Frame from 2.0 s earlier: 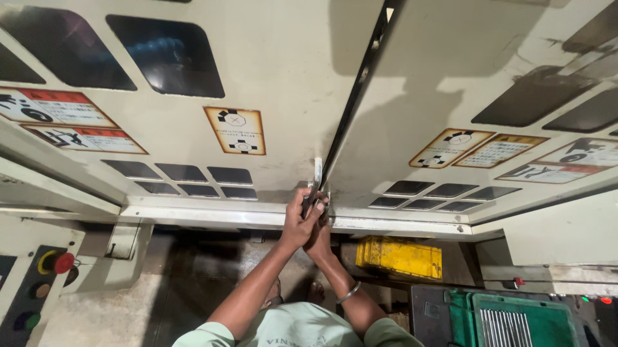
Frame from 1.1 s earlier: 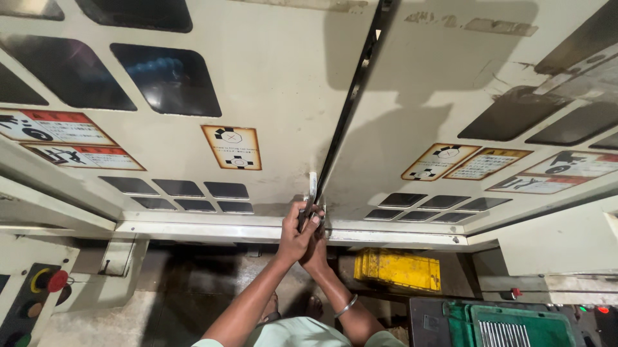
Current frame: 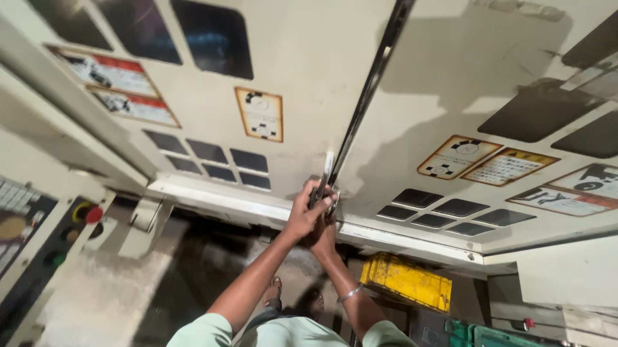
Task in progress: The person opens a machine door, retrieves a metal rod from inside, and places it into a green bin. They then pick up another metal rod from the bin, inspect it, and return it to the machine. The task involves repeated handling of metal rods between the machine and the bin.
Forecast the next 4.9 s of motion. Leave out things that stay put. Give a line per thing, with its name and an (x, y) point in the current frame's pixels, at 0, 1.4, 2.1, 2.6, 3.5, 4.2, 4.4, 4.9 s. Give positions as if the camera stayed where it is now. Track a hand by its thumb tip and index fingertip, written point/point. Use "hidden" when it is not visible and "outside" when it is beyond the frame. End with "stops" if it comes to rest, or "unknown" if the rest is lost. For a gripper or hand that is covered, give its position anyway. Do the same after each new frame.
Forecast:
dark metal rod: (317, 196) (253, 308) outside outside (218, 329) (280, 261) (291, 241) (314, 199)
dark metal rod: hidden (284, 276) (230, 301) (218, 302) (266, 268) (328, 240) (329, 227) hidden
left hand: (329, 199)/(327, 191) (251, 274)/(255, 263) (216, 335)/(214, 324) (202, 344)/(198, 329) (211, 296)/(218, 295) (270, 236)/(274, 234) (283, 211)/(285, 204) (320, 195)/(325, 190)
right hand: (301, 218)/(311, 198) (274, 273)/(286, 244) (219, 300)/(224, 273) (208, 298)/(213, 276) (257, 262)/(266, 241) (321, 236)/(347, 214) (315, 236)/(334, 211) (305, 221)/(315, 199)

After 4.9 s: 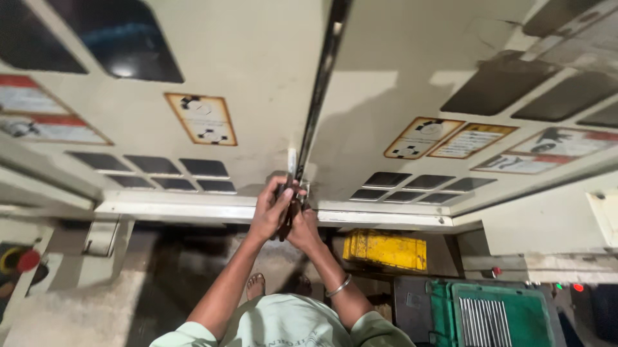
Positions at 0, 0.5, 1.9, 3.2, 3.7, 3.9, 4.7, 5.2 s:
right hand: (279, 218)/(286, 193) (282, 219)/(287, 200) (278, 218)/(281, 211) (278, 213)/(282, 204) (279, 211)/(284, 197) stops

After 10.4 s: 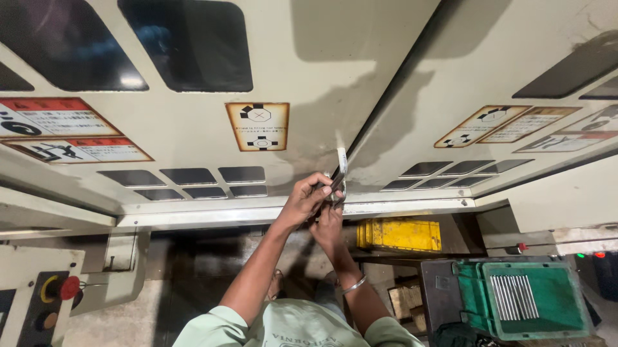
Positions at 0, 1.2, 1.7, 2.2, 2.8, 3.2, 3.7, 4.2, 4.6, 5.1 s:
cream sliding machine door with one orange label: (228, 100) (228, 100) (228, 100) (228, 100) (228, 100) (228, 100) (228, 100) (209, 95) (102, 121) (125, 188)
cream sliding machine door with two orange labels: (514, 102) (514, 102) (514, 102) (514, 102) (514, 102) (514, 102) (514, 102) (518, 98) (572, 114) (562, 140)
dark metal rod: (331, 187) (329, 189) (329, 189) (328, 188) (329, 187) (329, 188) (329, 188) (315, 184) (217, 193) (138, 210)
dark metal rod: hidden hidden hidden hidden hidden hidden hidden hidden (402, 195) (455, 191)
left hand: (329, 190)/(332, 188) (337, 199)/(336, 188) (336, 197)/(336, 187) (334, 197)/(334, 188) (334, 197)/(336, 187) (335, 197)/(335, 187) (336, 196)/(336, 187) (331, 189)/(324, 188) (232, 186)/(228, 186) (93, 190)/(108, 188)
right hand: (312, 210)/(321, 190) (308, 208)/(314, 193) (306, 209)/(310, 198) (306, 208)/(308, 198) (307, 209)/(309, 200) (307, 210)/(309, 201) (307, 207)/(309, 195) (325, 203)/(330, 184) (393, 195)/(412, 179) (444, 187)/(466, 173)

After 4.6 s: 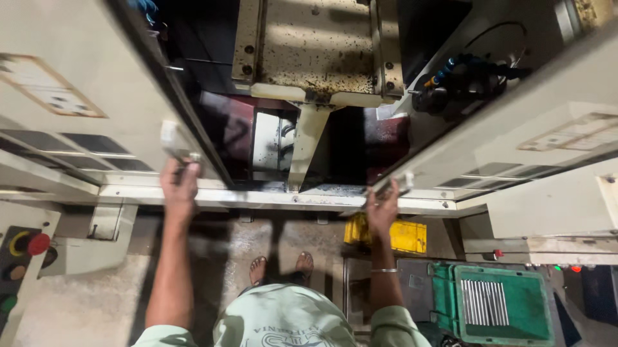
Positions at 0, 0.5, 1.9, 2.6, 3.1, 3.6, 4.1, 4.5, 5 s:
cream sliding machine door with one orange label: (48, 82) (87, 159) hidden hidden hidden hidden hidden hidden hidden
cream sliding machine door with two orange labels: (555, 120) (548, 150) hidden hidden hidden hidden hidden hidden hidden
dark metal rod: (180, 172) (97, 181) hidden hidden (152, 198) (362, 180) (385, 197) (389, 202) hidden
dark metal rod: (380, 193) (435, 195) hidden hidden hidden hidden hidden hidden hidden
shiny machined metal rod: hidden (180, 64) hidden hidden hidden (315, 192) (375, 106) (396, 89) hidden
left hand: (196, 165)/(193, 165) (49, 155)/(67, 156) (103, 229)/(112, 229) (115, 229)/(116, 228) (166, 186)/(158, 188) (322, 182)/(323, 176) (386, 101)/(380, 110) (407, 82)/(402, 87) (346, 172)/(344, 157)
right hand: (370, 192)/(392, 178) (425, 189)/(449, 176) (177, 53)/(198, 43) (187, 80)/(182, 78) (252, 107)/(242, 110) (356, 181)/(355, 169) (383, 197)/(384, 192) (386, 204)/(388, 199) (385, 88)/(377, 75)

